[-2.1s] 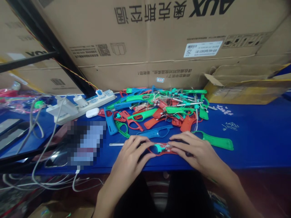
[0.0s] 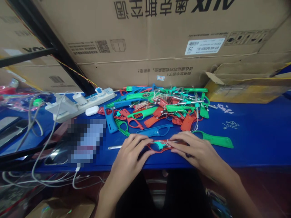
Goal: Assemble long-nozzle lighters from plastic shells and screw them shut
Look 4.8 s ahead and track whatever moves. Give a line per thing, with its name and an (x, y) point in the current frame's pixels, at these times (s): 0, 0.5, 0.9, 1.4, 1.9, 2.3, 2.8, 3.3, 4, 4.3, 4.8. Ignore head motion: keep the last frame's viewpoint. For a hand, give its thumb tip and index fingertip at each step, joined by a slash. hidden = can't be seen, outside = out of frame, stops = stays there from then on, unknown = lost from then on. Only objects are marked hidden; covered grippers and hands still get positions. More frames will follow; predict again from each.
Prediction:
red lighter body with long metal nozzle: (161, 145) (163, 145) (163, 145) (162, 146) (162, 151) (162, 148) (162, 146) (162, 146) (162, 147) (162, 147) (166, 158)
red plastic cover shell: (188, 122) (188, 122) (188, 122) (205, 115) (176, 145) (174, 145) (173, 143) (172, 144) (171, 144) (172, 144) (176, 161)
purple-handled screwdriver: (189, 154) (221, 154) (216, 146) (259, 139) (221, 153) (210, 152) (199, 146) (198, 150) (197, 150) (197, 159) (197, 178)
left hand: (154, 152)/(155, 142) (155, 154)/(153, 138) (152, 150)/(152, 138) (144, 144)/(147, 139) (147, 153)/(152, 142) (144, 151)/(151, 140) (145, 145)/(148, 140) (145, 145)/(150, 141) (144, 145)/(150, 143) (142, 147)/(148, 142) (140, 149)/(151, 146)
right hand: (174, 152)/(167, 146) (202, 137)/(199, 129) (197, 135)/(196, 131) (209, 114)/(208, 115) (197, 136)/(192, 137) (187, 142)/(183, 132) (183, 145)/(180, 135) (181, 149)/(179, 140) (179, 148)/(177, 141) (180, 148)/(177, 139) (195, 165)/(185, 154)

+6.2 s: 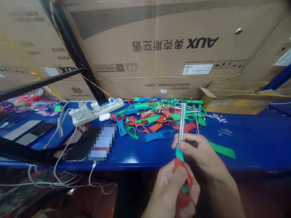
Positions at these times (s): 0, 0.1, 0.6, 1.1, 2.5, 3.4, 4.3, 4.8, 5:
red lighter body with long metal nozzle: (183, 185) (182, 184) (189, 197) (150, 155) (150, 140) (151, 140) (147, 138) stops
red plastic cover shell: (182, 200) (182, 200) (193, 202) (158, 167) (153, 152) (151, 151) (149, 149) stops
purple-handled screwdriver: (194, 144) (190, 150) (220, 162) (246, 172) (206, 176) (171, 172) (169, 166) stops
left hand: (184, 164)/(191, 178) (185, 164)/(192, 178) (191, 173)/(201, 199) (153, 145)/(148, 135) (148, 126)/(154, 127) (147, 125)/(154, 125) (142, 125)/(148, 125) stops
right hand: (175, 142)/(171, 148) (173, 148)/(171, 153) (184, 157)/(175, 164) (217, 157)/(214, 153) (188, 163)/(189, 166) (159, 162)/(156, 165) (159, 163)/(153, 155) (158, 164)/(153, 154) (159, 165)/(157, 153)

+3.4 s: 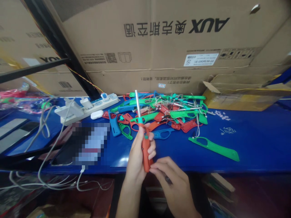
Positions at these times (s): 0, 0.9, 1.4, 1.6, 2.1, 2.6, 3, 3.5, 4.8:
red lighter body with long metal nozzle: (145, 143) (141, 141) (141, 141) (141, 141) (141, 139) (141, 138) (140, 138) stops
red plastic cover shell: (146, 155) (143, 153) (143, 153) (143, 153) (142, 150) (142, 150) stops
purple-handled screwdriver: (168, 179) (165, 172) (166, 173) (167, 172) (187, 152) (180, 152) (180, 152) (179, 152) (172, 148)
left hand: (142, 126)/(150, 125) (136, 125)/(143, 125) (135, 126)/(142, 126) (134, 126)/(143, 126) (135, 130)/(142, 126) (136, 129)/(143, 125) (136, 129)/(144, 125) (136, 129)/(144, 125) (133, 130)/(139, 126)
right hand: (154, 168)/(151, 171) (154, 169)/(147, 160) (154, 168)/(148, 159) (154, 171)/(152, 159) (202, 132)/(180, 154) (181, 137)/(171, 152) (180, 138)/(171, 153) (181, 138)/(171, 153) (177, 140)/(178, 131)

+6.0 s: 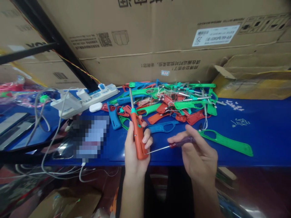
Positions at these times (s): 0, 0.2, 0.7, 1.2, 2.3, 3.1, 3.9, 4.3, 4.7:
red lighter body with long metal nozzle: (139, 132) (138, 132) (138, 132) (138, 132) (138, 132) (138, 132) (140, 132) (145, 135) (142, 134)
red plastic cover shell: (140, 144) (140, 144) (140, 144) (140, 144) (140, 145) (140, 145) (145, 145) (148, 148) (148, 147)
purple-handled screwdriver: (176, 144) (176, 142) (175, 143) (175, 144) (175, 145) (176, 151) (181, 142) (197, 150) (166, 153)
left hand: (133, 122)/(141, 119) (133, 122)/(140, 118) (133, 122)/(140, 118) (132, 122)/(140, 118) (133, 122)/(141, 118) (134, 122)/(141, 118) (137, 120)/(142, 119) (145, 123)/(144, 125) (137, 129)/(141, 129)
right hand: (182, 141)/(186, 126) (184, 140)/(185, 127) (181, 141)/(184, 123) (181, 142)/(183, 130) (182, 143)/(181, 132) (179, 155)/(184, 145) (180, 134)/(189, 142) (204, 134)/(193, 139) (151, 156)/(156, 149)

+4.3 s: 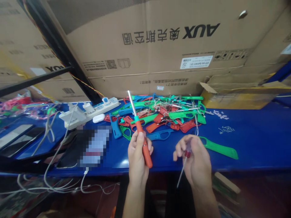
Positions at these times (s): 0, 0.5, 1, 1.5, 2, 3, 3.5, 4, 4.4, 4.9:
red lighter body with long metal nozzle: (144, 142) (142, 140) (161, 154) (166, 166) (161, 167) (164, 157) hidden hidden hidden hidden
red plastic cover shell: (146, 153) (147, 152) (164, 167) (173, 174) (166, 175) (182, 162) hidden hidden hidden hidden
purple-handled screwdriver: (188, 153) (162, 158) hidden hidden hidden hidden hidden hidden hidden hidden
green plastic lighter shell: (139, 105) (139, 105) (139, 105) (139, 105) (139, 105) (139, 105) (139, 105) (139, 105) (140, 102) (135, 92)
left hand: (144, 131)/(144, 133) (137, 136)/(140, 136) (152, 159)/(155, 140) (129, 153)/(150, 139) (147, 155)/(165, 166) (147, 145)/(162, 139) (166, 164)/(168, 163) (140, 134)/(148, 136) (141, 102)/(141, 98) (138, 96)/(135, 89)
right hand: (191, 138)/(184, 143) (149, 161)/(154, 155) (162, 152)/(152, 150) (156, 162)/(163, 180) (156, 166)/(148, 164) (182, 168)/(183, 150) unknown

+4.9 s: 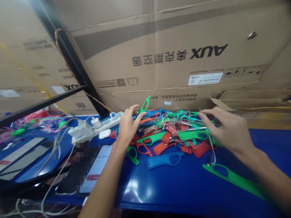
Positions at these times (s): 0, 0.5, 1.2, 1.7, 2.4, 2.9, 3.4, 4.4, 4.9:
green plastic lighter shell: (142, 109) (182, 150) (186, 173) stops
metal nozzle with wires: hidden hidden (168, 125) (170, 126) (173, 126) (176, 131) (177, 131) (179, 133) (178, 135)
left hand: (146, 113)/(142, 107) (179, 157)/(182, 132) (163, 126)/(165, 126) (164, 129)/(168, 129) (161, 120)/(171, 121) (173, 129)/(175, 128) (172, 132)/(176, 133) (172, 135)/(174, 134) (171, 135)/(171, 136)
right hand: (201, 115)/(199, 115) (188, 158)/(192, 162) (192, 125)/(189, 124) (191, 122)/(188, 121) (192, 130)/(185, 127) (190, 133)/(184, 130) (188, 135)/(184, 133) (189, 137)/(183, 135) (187, 138)/(183, 136)

